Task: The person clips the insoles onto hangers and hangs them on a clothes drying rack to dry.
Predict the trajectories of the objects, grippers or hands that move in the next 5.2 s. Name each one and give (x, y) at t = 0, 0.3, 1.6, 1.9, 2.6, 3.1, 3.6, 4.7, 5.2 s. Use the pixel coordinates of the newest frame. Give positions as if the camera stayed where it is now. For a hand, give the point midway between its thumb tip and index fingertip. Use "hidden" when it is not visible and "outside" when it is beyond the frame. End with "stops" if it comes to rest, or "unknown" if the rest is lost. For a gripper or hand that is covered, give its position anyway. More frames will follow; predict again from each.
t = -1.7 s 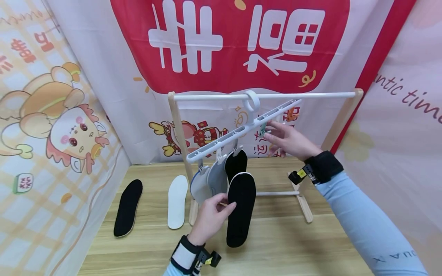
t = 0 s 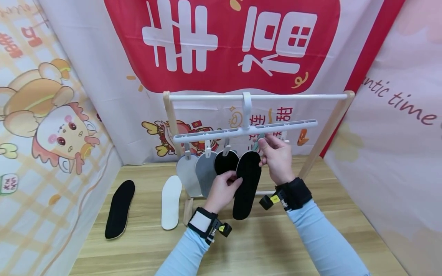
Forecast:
black insole: (247, 185) (248, 184) (254, 179) (255, 175) (260, 171) (258, 165) stops
left hand: (238, 178) (240, 177) (245, 172) (245, 172) (242, 175) (234, 185) (214, 190) (148, 199) (121, 197)
right hand: (255, 136) (259, 135) (261, 134) (260, 134) (262, 136) (265, 138) (274, 145) (286, 184) (287, 197)

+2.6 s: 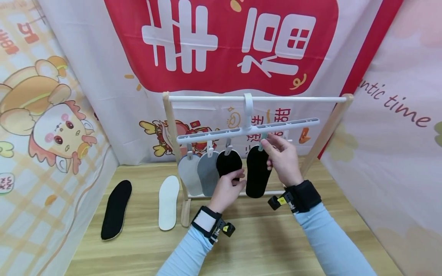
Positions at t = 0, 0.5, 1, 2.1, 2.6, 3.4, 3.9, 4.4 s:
black insole: (258, 172) (260, 161) stops
black insole: (117, 209) (117, 209) (117, 209) (117, 209) (117, 209) (123, 204) (124, 207) (134, 208)
left hand: (241, 175) (233, 185) (212, 190) (146, 200) (119, 197) (113, 194) (109, 194) (115, 200)
right hand: (261, 137) (265, 139) (274, 145) (284, 185) (285, 197) (288, 202) (290, 201) (293, 203)

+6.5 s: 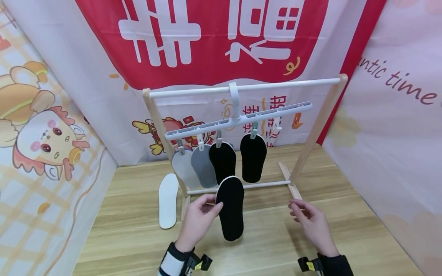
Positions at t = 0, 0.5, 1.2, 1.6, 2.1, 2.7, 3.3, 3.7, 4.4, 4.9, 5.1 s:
black insole: (231, 208) (246, 198) (258, 180) (260, 175) (258, 174) (261, 176) (263, 176) (265, 173) (263, 167) (251, 148) (251, 148)
left hand: (218, 200) (233, 189) (246, 171) (249, 166) (248, 165) (252, 166) (256, 165) (258, 162) (254, 165) (242, 174) (233, 180)
right hand: (288, 202) (292, 181) (277, 125) (269, 120) (266, 122) (270, 122) (271, 123) (271, 124) (267, 126) (272, 128) (277, 129)

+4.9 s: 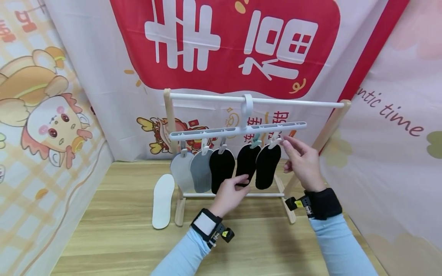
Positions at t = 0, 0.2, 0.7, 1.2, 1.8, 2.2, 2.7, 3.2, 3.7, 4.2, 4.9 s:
white insole: (163, 201) (163, 201) (163, 201) (163, 201) (163, 201) (163, 201) (163, 201) (164, 201) (162, 206) (146, 213) (155, 228)
left hand: (246, 180) (237, 185) (200, 208) (167, 210) (149, 210) (146, 205) (153, 187) (157, 188) (150, 193) (130, 205) (141, 228)
right hand: (281, 139) (285, 140) (298, 157) (298, 177) (290, 202) (287, 209) (284, 214) (285, 217) (289, 217) (290, 225) (287, 224)

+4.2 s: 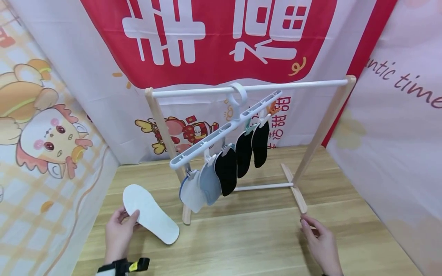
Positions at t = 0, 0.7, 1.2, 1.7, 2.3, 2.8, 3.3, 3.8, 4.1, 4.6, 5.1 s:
white insole: (151, 214) (155, 231) (178, 234) (208, 225) (229, 216) (236, 212) (242, 212) (253, 209) (263, 202) (278, 192) (291, 184)
white clip hanger: (237, 121) (237, 121) (237, 121) (237, 121) (237, 121) (236, 122) (235, 123) (236, 123) (240, 125) (251, 121) (253, 123)
left hand: (133, 208) (139, 233) (165, 235) (195, 224) (218, 209) (225, 205) (231, 202) (243, 198) (254, 191) (269, 180) (282, 172)
right hand: (298, 218) (294, 217) (294, 218) (297, 205) (284, 125) (273, 102) (275, 111) (287, 121) (294, 125) (306, 129) (310, 130)

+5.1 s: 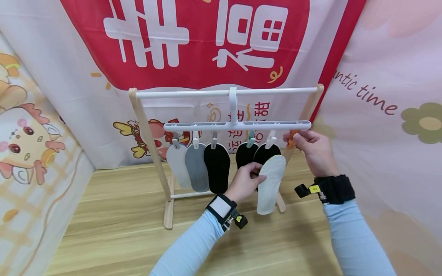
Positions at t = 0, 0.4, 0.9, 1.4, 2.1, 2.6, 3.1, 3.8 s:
white insole: (270, 184) (276, 182) (279, 179) (283, 178) (284, 176) (281, 175) (277, 175) (276, 169)
left hand: (262, 173) (267, 169) (270, 167) (274, 164) (274, 164) (268, 167) (264, 169) (259, 171)
right hand: (287, 133) (285, 134) (287, 133) (288, 133) (286, 134) (281, 140) (279, 143) (284, 145)

